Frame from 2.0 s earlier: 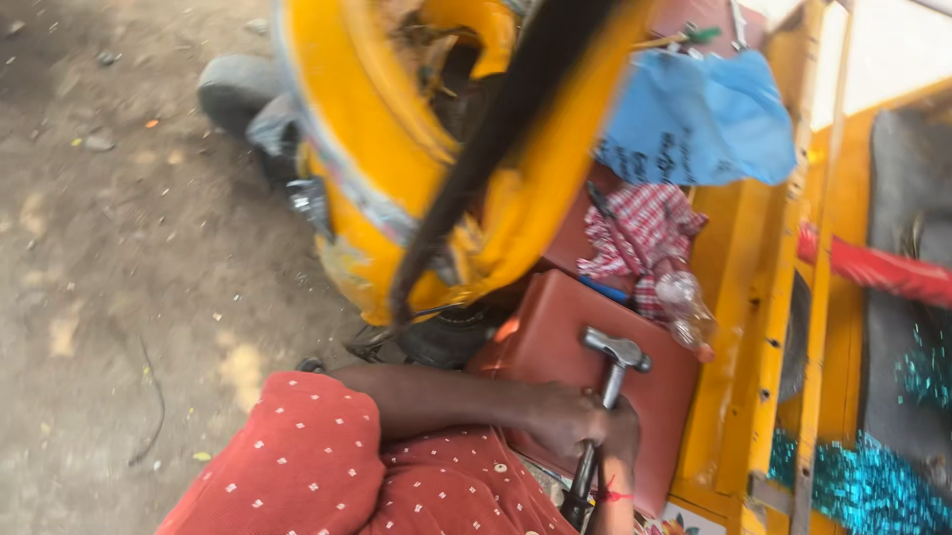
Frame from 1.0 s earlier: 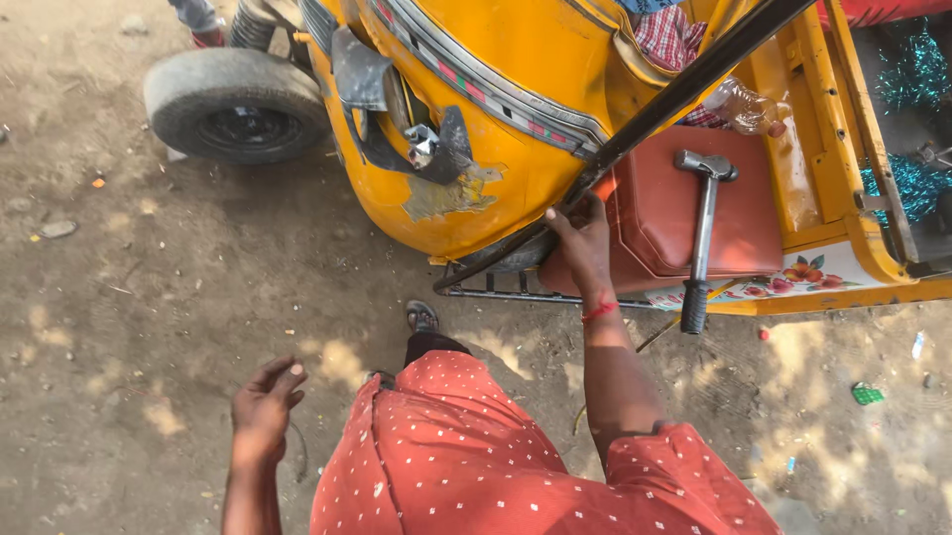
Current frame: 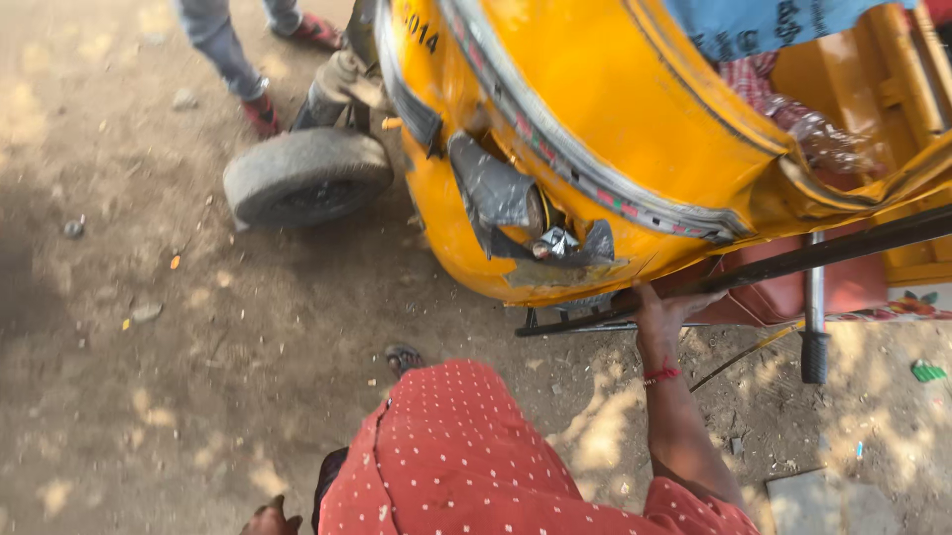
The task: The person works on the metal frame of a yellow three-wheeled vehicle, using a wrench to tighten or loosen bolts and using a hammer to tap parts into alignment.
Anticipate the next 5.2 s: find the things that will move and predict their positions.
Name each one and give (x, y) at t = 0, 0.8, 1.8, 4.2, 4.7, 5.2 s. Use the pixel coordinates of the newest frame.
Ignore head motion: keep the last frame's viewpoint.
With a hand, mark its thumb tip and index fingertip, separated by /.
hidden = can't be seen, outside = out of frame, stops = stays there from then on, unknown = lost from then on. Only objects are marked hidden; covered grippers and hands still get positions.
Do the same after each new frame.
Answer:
ball-peen hammer with black grip: (815, 282) (815, 282) (831, 242) hidden hidden hidden
left hand: (312, 510)/(286, 473) (336, 358)/(341, 345) (810, 282)/(817, 272) unknown
right hand: (650, 280)/(718, 289) (556, 495)/(564, 481) (830, 330)/(858, 308) (870, 126)/(899, 85) (857, 106)/(883, 67) (866, 90)/(910, 48)

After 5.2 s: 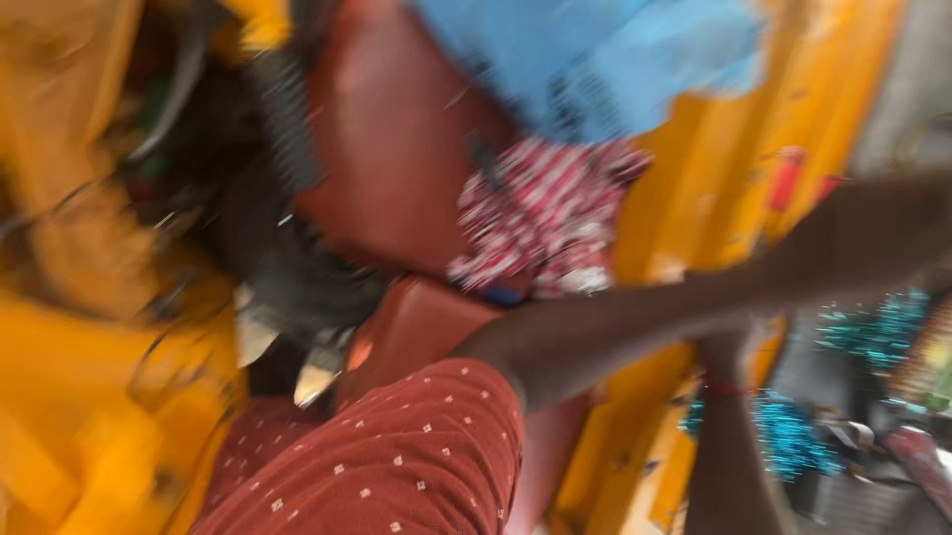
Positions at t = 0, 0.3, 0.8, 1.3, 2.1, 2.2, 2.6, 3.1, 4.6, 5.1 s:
long silver ring spanner: hidden (682, 490) outside outside outside (162, 525) (182, 513) outside (113, 518) outside
short silver open-end wrench: hidden (669, 534) outside outside (80, 426) (84, 431) (156, 414) (140, 420) (176, 401) (124, 411)
left hand: (821, 214)/(815, 203) outside outside outside (55, 447)/(55, 439) (63, 443)/(68, 428) (137, 437)/(180, 401) (105, 438)/(162, 412) (140, 416)/(213, 408) (122, 448)/(170, 439)

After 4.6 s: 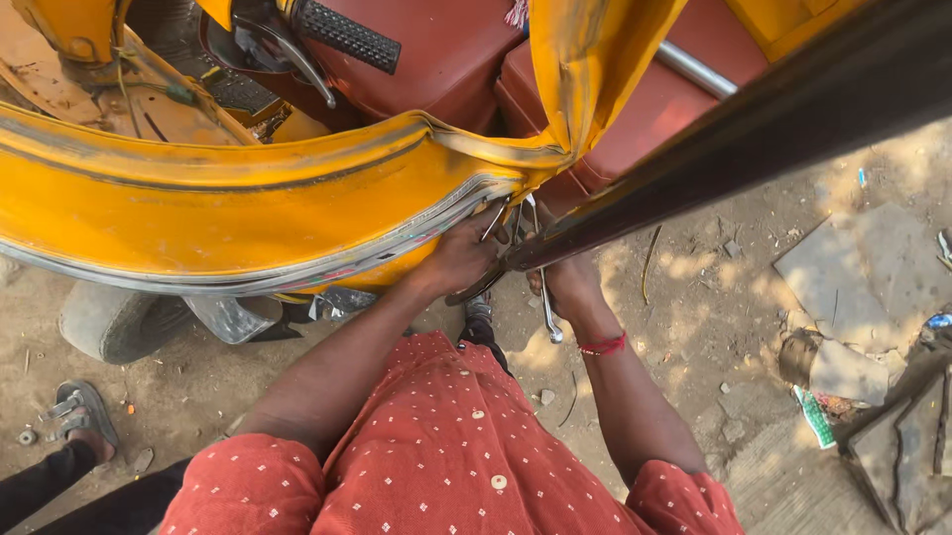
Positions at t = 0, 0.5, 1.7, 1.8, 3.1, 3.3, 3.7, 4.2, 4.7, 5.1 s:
long silver ring spanner: (541, 270) (541, 289) (524, 240) (518, 237) (559, 246) (561, 250) (561, 256) (569, 258) (582, 271) (587, 275)
short silver open-end wrench: (492, 224) (484, 233) (490, 213) (489, 212) hidden hidden hidden hidden (501, 217) (505, 205)
left hand: (489, 248)/(510, 207) (505, 247)/(516, 222) (497, 241)/(496, 214) (503, 241)/(499, 201) (499, 242)/(510, 196) (499, 247)/(507, 192) (497, 244)/(505, 197) (486, 240)/(491, 198) (492, 243)/(491, 217) (495, 242)/(496, 216)
right hand: (537, 233)/(527, 240) (530, 240)/(530, 213) (502, 303)/(542, 236) (500, 304)/(539, 239) (551, 283)/(557, 268) (559, 282)/(569, 284) (560, 286)/(572, 283) (570, 281)/(569, 274) (582, 296)/(577, 256) (589, 302)/(587, 259)

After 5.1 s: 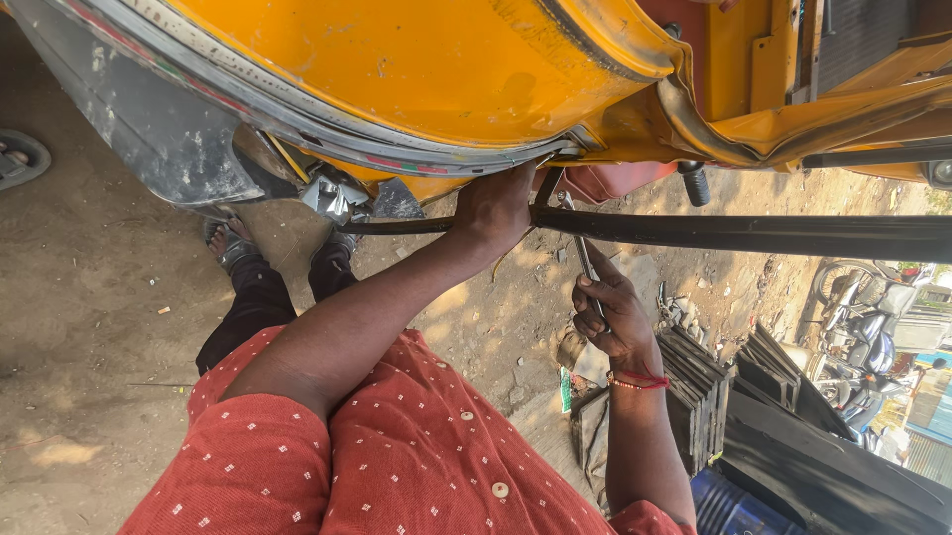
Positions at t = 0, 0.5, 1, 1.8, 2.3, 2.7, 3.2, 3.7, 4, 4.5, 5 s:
long silver ring spanner: (583, 256) (579, 264) (575, 263) (575, 252) (583, 245) (587, 243) (592, 238) (577, 236) (566, 231) (556, 198) (536, 196)
short silver open-end wrench: (541, 160) (510, 216) (489, 265) (518, 182) (538, 171) (546, 166) (549, 165) (552, 161) (544, 164) (531, 170) (512, 161)
left hand: (515, 193)/(524, 167) (503, 226)/(523, 208) (501, 259)/(506, 266) (502, 223)/(498, 195) (512, 206)/(534, 156) (520, 207)/(538, 161) (527, 207)/(533, 179) (531, 188)/(546, 148) (525, 193)/(543, 165) (532, 201)/(528, 185) (504, 198)/(509, 181)
right hand: (585, 281)/(580, 241) (577, 281)/(572, 242) (574, 288)/(571, 248) (572, 279)/(576, 242) (588, 257)/(577, 252) (594, 253)/(585, 251) (602, 251)/(594, 251) (570, 260)/(561, 247) (556, 244)/(549, 235) (534, 252)/(532, 232) (502, 259)/(544, 216)

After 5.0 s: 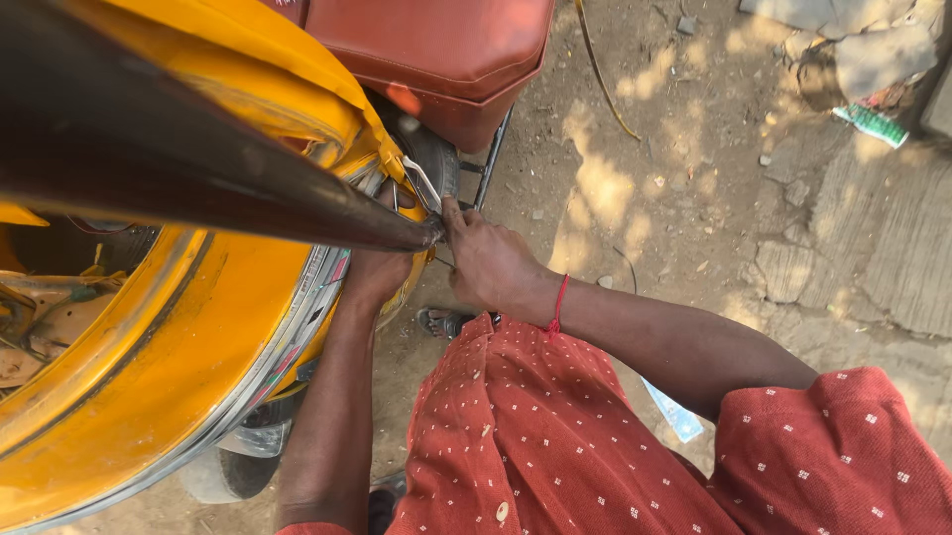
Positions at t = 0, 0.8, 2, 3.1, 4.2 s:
long silver ring spanner: (433, 201) (446, 204) (451, 209) (434, 199) (439, 199)
left hand: (422, 228)/(414, 209) (421, 238)/(408, 190) (432, 236)/(425, 218) (436, 229)/(416, 183) (423, 243)/(426, 211)
right hand: (468, 268)/(459, 200) (457, 248)/(443, 211) (439, 227)/(448, 230) (463, 228)/(447, 185) (454, 258)/(463, 257)

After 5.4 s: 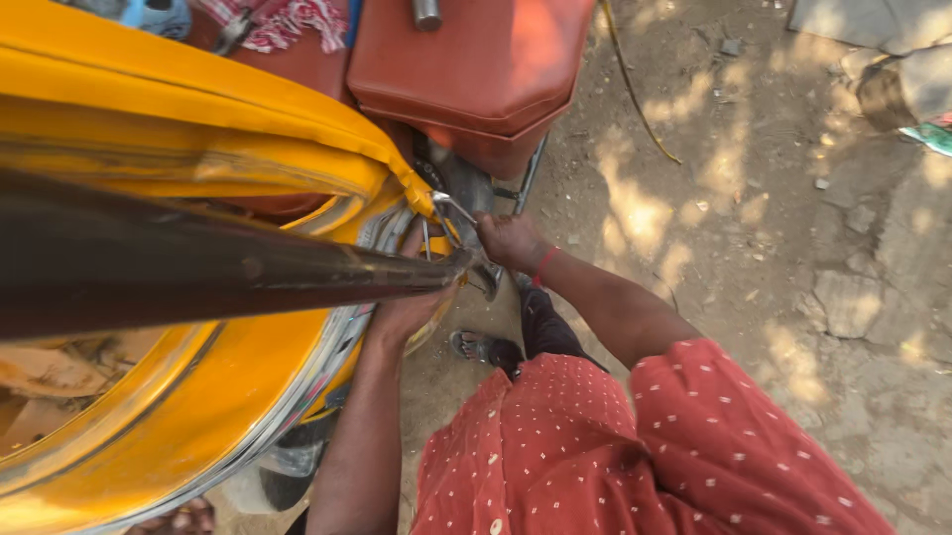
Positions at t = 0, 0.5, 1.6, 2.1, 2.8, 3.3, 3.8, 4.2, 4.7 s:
long silver ring spanner: (466, 215) (473, 230) (506, 209) (485, 223) (482, 257) (476, 250) (484, 215) (485, 256) (481, 252)
short silver open-end wrench: (427, 242) (426, 259) (451, 233) (441, 237) (427, 243) stops
left hand: (459, 265)/(442, 223) (456, 269)/(447, 237) (479, 257)/(458, 211) (463, 267)/(450, 237) (464, 273)/(425, 207) (460, 269)/(429, 210) (465, 266)/(436, 216) (459, 268)/(427, 215) (459, 272)/(425, 213)
right hand: (482, 231)/(484, 217) (494, 291)/(500, 254) (514, 234)/(503, 225) (483, 209)/(482, 224) (470, 224)/(479, 266) (478, 230)/(500, 282) (489, 216)/(507, 249) (477, 227)/(495, 273) (476, 222)/(491, 272)

